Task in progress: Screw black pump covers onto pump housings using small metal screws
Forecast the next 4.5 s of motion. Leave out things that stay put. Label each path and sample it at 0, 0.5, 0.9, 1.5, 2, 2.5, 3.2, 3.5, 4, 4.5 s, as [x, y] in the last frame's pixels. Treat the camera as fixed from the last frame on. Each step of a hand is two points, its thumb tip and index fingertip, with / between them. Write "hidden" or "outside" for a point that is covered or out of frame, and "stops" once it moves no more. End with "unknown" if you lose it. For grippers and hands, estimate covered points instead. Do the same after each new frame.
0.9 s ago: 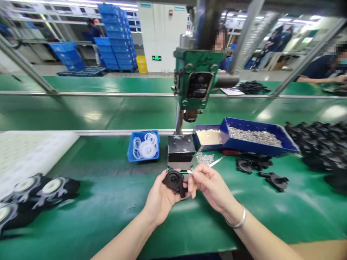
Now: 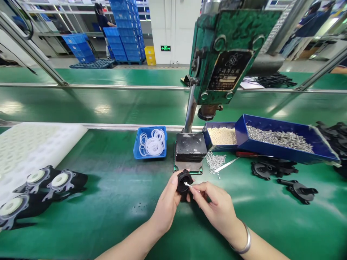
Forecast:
black pump cover: [184, 182] [184, 181] [185, 198] [190, 207] [199, 191] [194, 192] [193, 201] [193, 198] [197, 139] [198, 135]
black pump housing with white rotor: [65, 183] [65, 183] [65, 183] [87, 186] [192, 206] [191, 208] [186, 212] [188, 211] [197, 151] [199, 145]
small white shaft: [188, 185] [189, 187] [187, 200] [183, 222] hidden hidden hidden hidden hidden hidden
steel press lever with red knob: [287, 26] [287, 26] [287, 26] [287, 26] [287, 26] [287, 26] [287, 26] [287, 26] [287, 26] [319, 125]
left hand: [175, 176]/[188, 172] [184, 187]/[186, 171] [193, 212]/[199, 199] [88, 196]/[94, 173] [201, 222]/[194, 179] [199, 222]/[186, 175] [200, 223]/[195, 192] [200, 224]/[195, 195] [206, 156]/[195, 132] [208, 152]/[195, 129]
right hand: [194, 191]/[193, 194] [192, 193]/[191, 197] [198, 192]/[187, 186] [192, 201]/[188, 199] [202, 188]/[207, 187] [193, 194]/[196, 191] [190, 201]/[201, 202] [193, 204]/[202, 202] unknown

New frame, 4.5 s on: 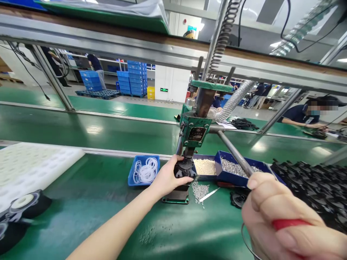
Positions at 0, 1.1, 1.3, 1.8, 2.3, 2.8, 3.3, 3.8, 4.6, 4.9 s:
black pump cover: [185, 166] [191, 231] [192, 233] [192, 234] [192, 236] [191, 240] [193, 247] stops
black pump housing with white rotor: [185, 174] [191, 247] [191, 249] [191, 253] [191, 254] [191, 259] outside stops
steel press lever with red knob: [244, 165] [225, 108] stops
few small metal screws: hidden hidden hidden hidden hidden hidden hidden [237, 163] [205, 231] [202, 229]
left hand: [191, 180]/[183, 162] [185, 246]/[192, 229] [186, 248]/[191, 227] [184, 244]/[193, 230] [183, 243]/[191, 231] [184, 246]/[192, 234] [180, 249]/[190, 226] [179, 244]/[188, 220] [204, 246]/[202, 237] [202, 237]/[199, 231]
right hand: [319, 257]/[273, 245] [217, 224]/[212, 211] [206, 253]/[205, 225] outside/[189, 242] [242, 167]/[244, 168] [227, 167]/[232, 170] [230, 160]/[232, 165] [231, 157]/[236, 161] [211, 230]/[209, 222] [204, 231]/[201, 224]

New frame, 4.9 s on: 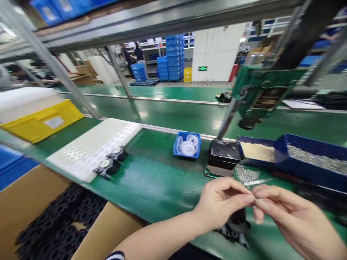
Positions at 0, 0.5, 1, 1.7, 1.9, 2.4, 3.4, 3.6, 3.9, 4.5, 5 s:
black pump cover: [239, 219] [239, 219] [239, 219] [239, 219] [239, 219] [239, 219] [239, 219] [239, 219] [235, 214] [233, 195] [233, 196]
black pump housing with white rotor: [234, 233] [234, 233] [234, 233] [234, 233] [234, 233] [234, 233] [234, 233] [234, 233] [230, 226] [231, 207] [230, 208]
few small metal screws: [254, 199] [252, 203] [251, 206] [243, 216] [243, 216] [248, 219] [246, 208] [246, 211] hidden hidden hidden
small metal screw: hidden hidden hidden hidden hidden hidden hidden hidden hidden [299, 152] [303, 141]
left hand: [259, 202]/[251, 198] [226, 198]/[227, 202] [222, 208]/[223, 213] [216, 208]/[227, 199] [221, 209]/[229, 199] [237, 217]/[245, 220] [236, 197]/[244, 197] [230, 217]/[238, 194] [235, 243]/[241, 201] [232, 211]/[236, 190] [232, 213]/[235, 191]
right hand: [255, 202]/[251, 196] [259, 205]/[254, 208] [256, 207]/[253, 211] [250, 220]/[246, 225] [249, 220]/[246, 222] [255, 224]/[253, 222] [259, 226]/[242, 209] [260, 228]/[244, 210] [256, 239]/[247, 218] [299, 151]/[305, 155] [305, 143]/[307, 147]

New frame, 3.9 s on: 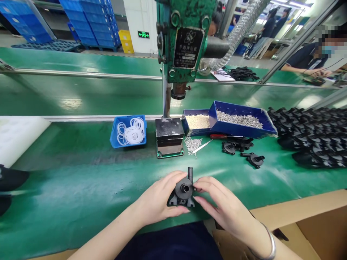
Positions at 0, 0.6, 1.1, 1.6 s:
black pump cover: [184, 188] [183, 171] stops
black pump housing with white rotor: [182, 200] [182, 181] [182, 182] [177, 182]
small metal screw: hidden [224, 117] [225, 107] [182, 181]
left hand: [187, 212]/[188, 175] [183, 185]/[184, 165] [184, 186]/[184, 166] [186, 190]/[184, 167]
right hand: [201, 201]/[193, 189] [224, 116]/[228, 118] [227, 108]/[228, 111] [190, 182]/[182, 181]

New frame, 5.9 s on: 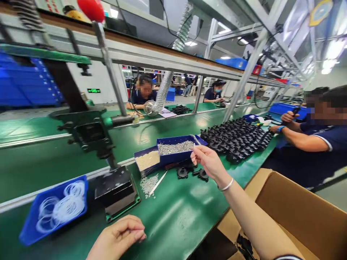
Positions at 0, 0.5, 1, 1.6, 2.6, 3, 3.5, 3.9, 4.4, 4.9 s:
black pump cover: [202, 175] [202, 175] [202, 175] [202, 175] [202, 175] [202, 175] [193, 185] [183, 195] [121, 226] [118, 229]
small white shaft: [194, 147] [123, 208] [120, 217] [119, 224] [121, 225] [122, 223] [179, 177] [185, 197] [151, 209] [114, 222]
left hand: [142, 228]/[141, 234] [113, 222]/[118, 226] [112, 221]/[118, 221] [112, 223]/[118, 223] [115, 227]/[115, 228] [118, 227]/[116, 228] [132, 244]/[129, 219] unknown
right hand: [195, 149]/[192, 151] [125, 209]/[124, 210] [122, 219]/[118, 220] [123, 224]/[117, 226] [124, 228]/[114, 229] [121, 227]/[116, 228] [180, 179]/[178, 184] [186, 200]/[187, 202] [120, 201]/[119, 205] [116, 225]/[116, 230]

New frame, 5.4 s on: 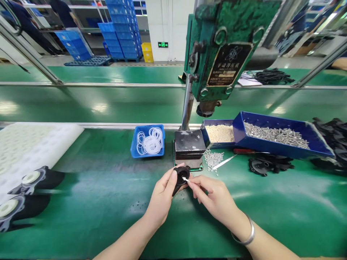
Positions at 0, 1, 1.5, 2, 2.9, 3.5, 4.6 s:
black pump cover: [181, 177] [186, 185] [191, 185] [195, 186] [200, 180] [200, 192] [191, 163]
black pump housing with white rotor: [19, 207] [19, 207] outside [138, 199] [197, 200] [192, 203] [189, 172]
small white shaft: [185, 179] [185, 202] [187, 200] [190, 198] hidden hidden hidden
left hand: [176, 172]/[184, 166] [186, 197]/[190, 184] [34, 200]/outside [137, 223]/[131, 187] [202, 217]/[191, 174] [201, 216]/[189, 172] [200, 183]/[190, 156]
right hand: [191, 184]/[187, 188] [193, 190]/[188, 171] unknown

